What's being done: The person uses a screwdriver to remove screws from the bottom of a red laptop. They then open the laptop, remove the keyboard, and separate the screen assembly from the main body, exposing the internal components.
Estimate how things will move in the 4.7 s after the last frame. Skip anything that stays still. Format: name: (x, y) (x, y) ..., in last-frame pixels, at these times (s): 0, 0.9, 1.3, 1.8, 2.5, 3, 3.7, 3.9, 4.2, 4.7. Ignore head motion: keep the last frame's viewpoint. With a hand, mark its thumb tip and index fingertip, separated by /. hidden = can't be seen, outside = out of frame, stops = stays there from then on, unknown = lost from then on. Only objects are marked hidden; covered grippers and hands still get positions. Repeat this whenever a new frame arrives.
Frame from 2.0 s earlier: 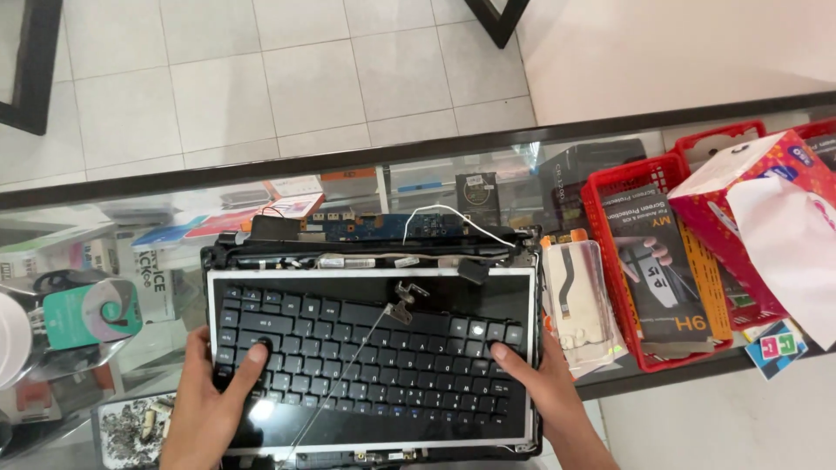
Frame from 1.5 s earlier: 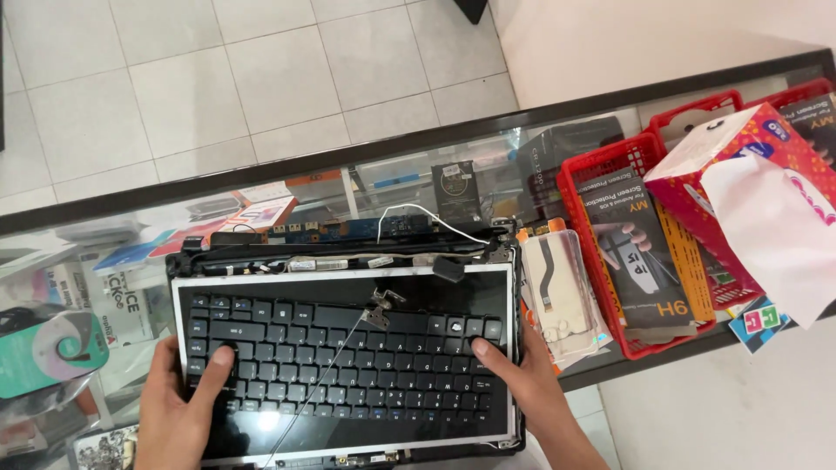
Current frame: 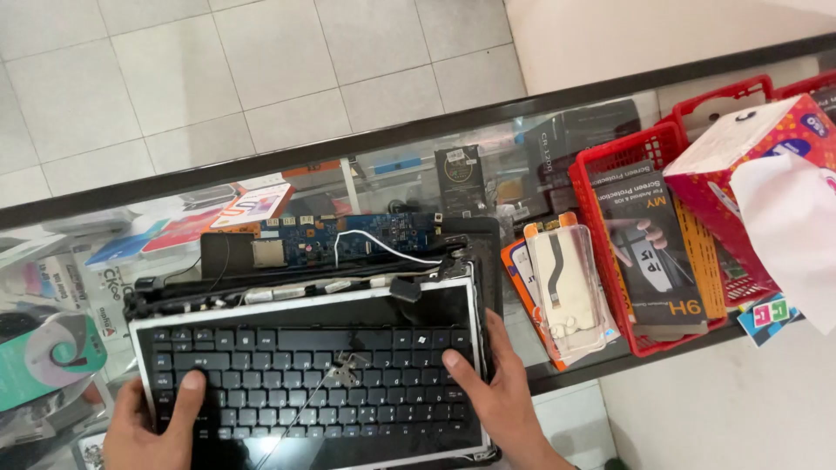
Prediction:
black laptop keyboard: (311, 385) (317, 377) (329, 370) (349, 266) (266, 378) outside outside outside outside outside
laptop screen assembly: (311, 379) (322, 368) (335, 372) (357, 279) (278, 384) outside outside outside outside outside
metal hinge bracket with long thin arm: (311, 398) (316, 396) (327, 387) (337, 310) (293, 401) outside outside outside outside outside
blue motherboard: (346, 239) (317, 245) (328, 230) (324, 80) (117, 242) (37, 440) outside outside outside outside
left hand: (195, 378)/(169, 372) (203, 378)/(177, 379) (208, 370)/(180, 362) (185, 263)/(148, 273) (142, 447)/(136, 451) outside outside outside outside outside
right hand: (447, 356)/(458, 315) (457, 336)/(474, 291) (480, 334)/(502, 279) (532, 218)/(557, 153) (402, 257)/(412, 171) (301, 398)/(302, 317) (235, 455)/(229, 393) (226, 451)/(223, 391) (228, 441)/(219, 388) (202, 455)/(194, 398)

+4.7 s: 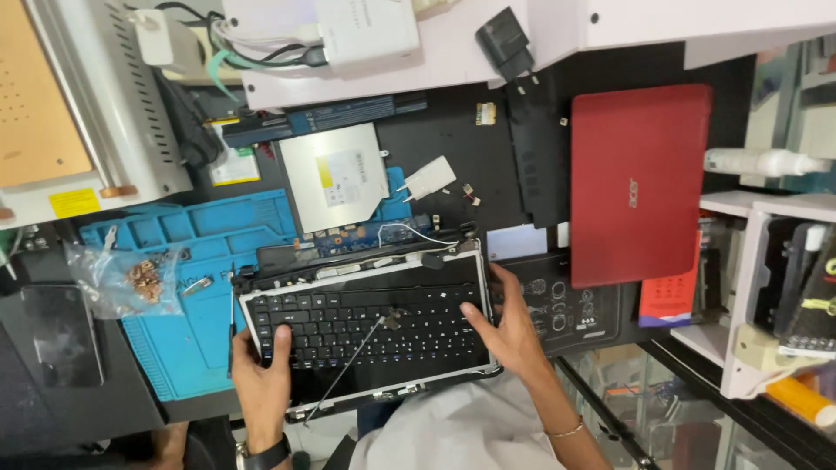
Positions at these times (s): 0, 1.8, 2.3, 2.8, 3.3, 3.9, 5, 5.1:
black laptop keyboard: (366, 329) (374, 319) (380, 320) (380, 322) (375, 330) (378, 353) stops
laptop screen assembly: (367, 332) (378, 312) (381, 316) (381, 320) (380, 331) (382, 350) stops
metal hinge bracket with long thin arm: (355, 355) (372, 321) (368, 322) (365, 325) (365, 333) (367, 340) (455, 348) (463, 352)
blue motherboard: (366, 236) (388, 239) (392, 254) (386, 262) (384, 274) (385, 314) stops
left hand: (282, 332)/(262, 329) (288, 305)/(261, 292) (291, 297)/(267, 303) (291, 305)/(264, 304) (304, 325)/(268, 315) (308, 374)/(257, 352) (409, 408)/(405, 400) (420, 409)/(418, 402)
right hand: (464, 310)/(490, 267) (490, 301)/(518, 259) (494, 305)/(523, 261) (488, 309)/(520, 265) (485, 308)/(512, 265) (477, 342)/(510, 300) (441, 392)/(434, 378) (457, 386)/(449, 380)

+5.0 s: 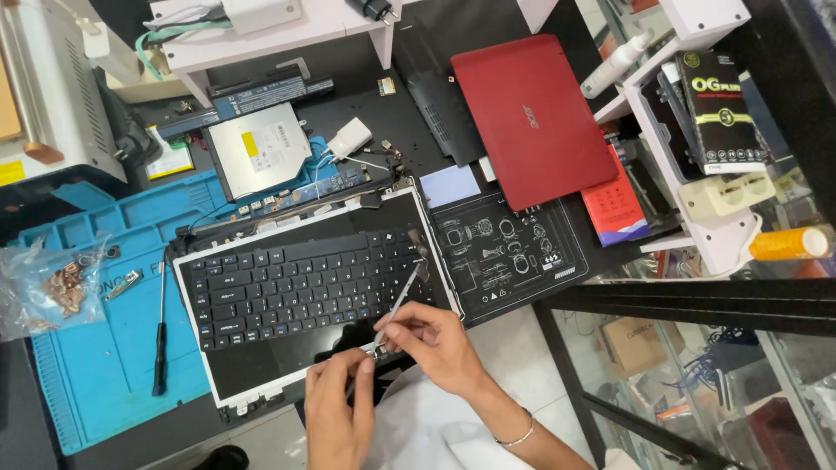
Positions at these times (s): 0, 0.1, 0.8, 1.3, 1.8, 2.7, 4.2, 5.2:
black laptop keyboard: (308, 287) (308, 287) (308, 287) (308, 287) (317, 286) (437, 197) (507, 156) (507, 156)
laptop screen assembly: (317, 294) (317, 294) (317, 294) (317, 294) (317, 294) (317, 294) (323, 297) (331, 313)
metal hinge bracket with long thin arm: (402, 294) (410, 293) (546, 134) (542, 128) (556, 128) stops
left hand: (364, 363)/(359, 358) (376, 361)/(373, 356) (255, 367)/(241, 358) (275, 343)/(217, 333) (275, 338)/(191, 330) (252, 345)/(228, 345) (266, 351)/(235, 342) (245, 373)/(196, 361)
right hand: (391, 330)/(383, 320) (406, 318)/(399, 317) (557, 154)/(556, 152) (542, 156)/(549, 149) (419, 265)/(425, 230) (533, 226)/(531, 217) (441, 272)/(445, 248) (429, 287)/(424, 264)

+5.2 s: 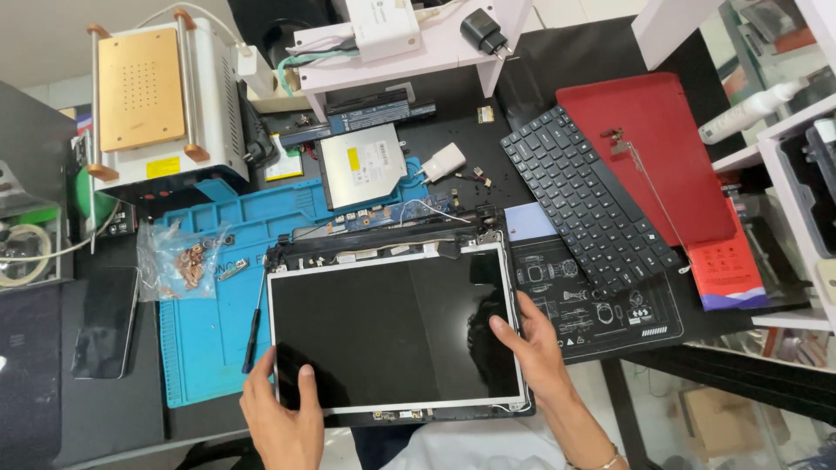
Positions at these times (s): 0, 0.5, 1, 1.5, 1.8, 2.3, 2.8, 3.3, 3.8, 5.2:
laptop screen assembly: (396, 329) (431, 314) (548, 236) (581, 224) (574, 209) (541, 184) (524, 174) (520, 176) (518, 177) (562, 178)
laptop bottom case with black Acer bezel: (379, 232) (379, 232) (379, 232) (379, 232) (379, 232) (393, 322) (386, 329) (389, 323) (399, 327) (303, 319)
left hand: (307, 371)/(269, 351) (290, 374)/(276, 356) (307, 365)/(294, 351) (324, 374)/(306, 356) (313, 368)/(286, 347) (287, 355)/(274, 356) (269, 364)/(258, 354) (293, 354)/(273, 351) (307, 353)/(298, 360) (230, 399)/(237, 402)
right hand: (491, 320)/(488, 296) (552, 310)/(542, 284) (657, 291)/(642, 270) (667, 280)/(661, 257) (674, 277)/(653, 259) (661, 268)/(637, 255) (647, 255)/(623, 238) (652, 258)/(623, 243) (653, 254)/(625, 237) (666, 259)/(645, 243)

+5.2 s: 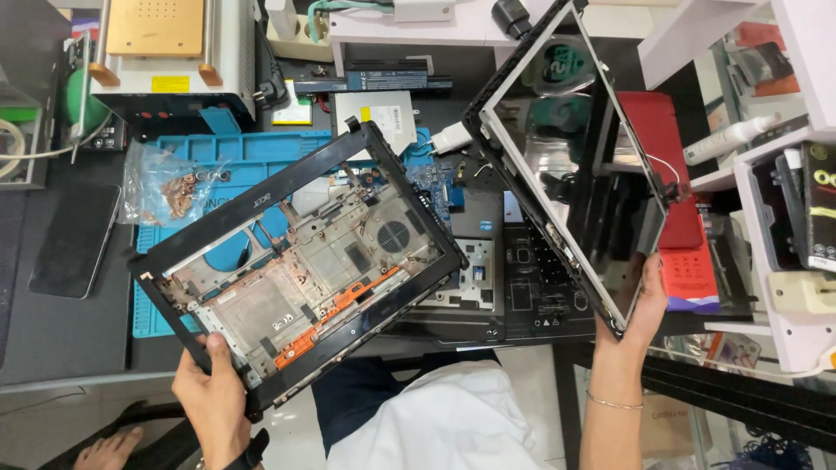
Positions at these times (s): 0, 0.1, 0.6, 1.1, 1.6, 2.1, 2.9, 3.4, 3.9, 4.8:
laptop screen assembly: (575, 163) (574, 165) (559, 150) (587, 159) (586, 163) (583, 166) (580, 162) (500, 240) (451, 268) (437, 254)
laptop bottom case with black Acer bezel: (300, 268) (303, 271) (308, 270) (298, 271) (344, 250) (372, 246) (317, 253) (190, 218) (213, 191) (599, 175)
left hand: (216, 335)/(221, 340) (218, 336)/(224, 340) (224, 335)/(226, 336) (216, 341)/(214, 343) (245, 278)/(248, 280) (287, 263)/(269, 267) (225, 307)/(220, 301) (139, 315)/(127, 314) (167, 292)/(161, 291) (528, 121)/(521, 117)
right hand: (659, 255)/(641, 239) (660, 251)/(642, 234) (652, 229)/(623, 211) (674, 243)/(648, 220) (681, 247)/(654, 225) (680, 247)/(657, 222) (674, 241)/(647, 218) (619, 280)/(593, 267) (565, 280)/(543, 272) (550, 268)/(544, 258)

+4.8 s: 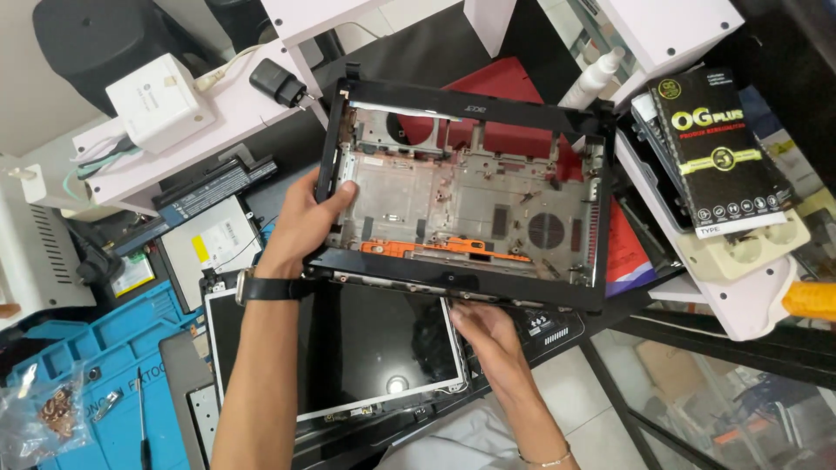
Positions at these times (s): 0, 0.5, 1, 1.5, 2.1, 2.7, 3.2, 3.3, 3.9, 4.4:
laptop screen assembly: (346, 347) (346, 347) (346, 347) (338, 341) (330, 372) (338, 403) (313, 431) (316, 431) (294, 431) (234, 413)
laptop bottom case with black Acer bezel: (466, 198) (485, 205) (504, 204) stops
left hand: (351, 188)/(350, 178) (388, 139)/(387, 142) (311, 239)/(306, 214) (211, 416)/(194, 407) outside/(196, 460) outside outside outside outside outside
right hand: (458, 319)/(454, 302) (517, 310)/(488, 294) (512, 303)/(480, 289) (463, 319)/(446, 283) (438, 324)/(426, 300) (409, 337)/(399, 323) (357, 333)/(354, 308) (357, 333)/(362, 303) (352, 329)/(354, 311) (450, 327)/(456, 312)

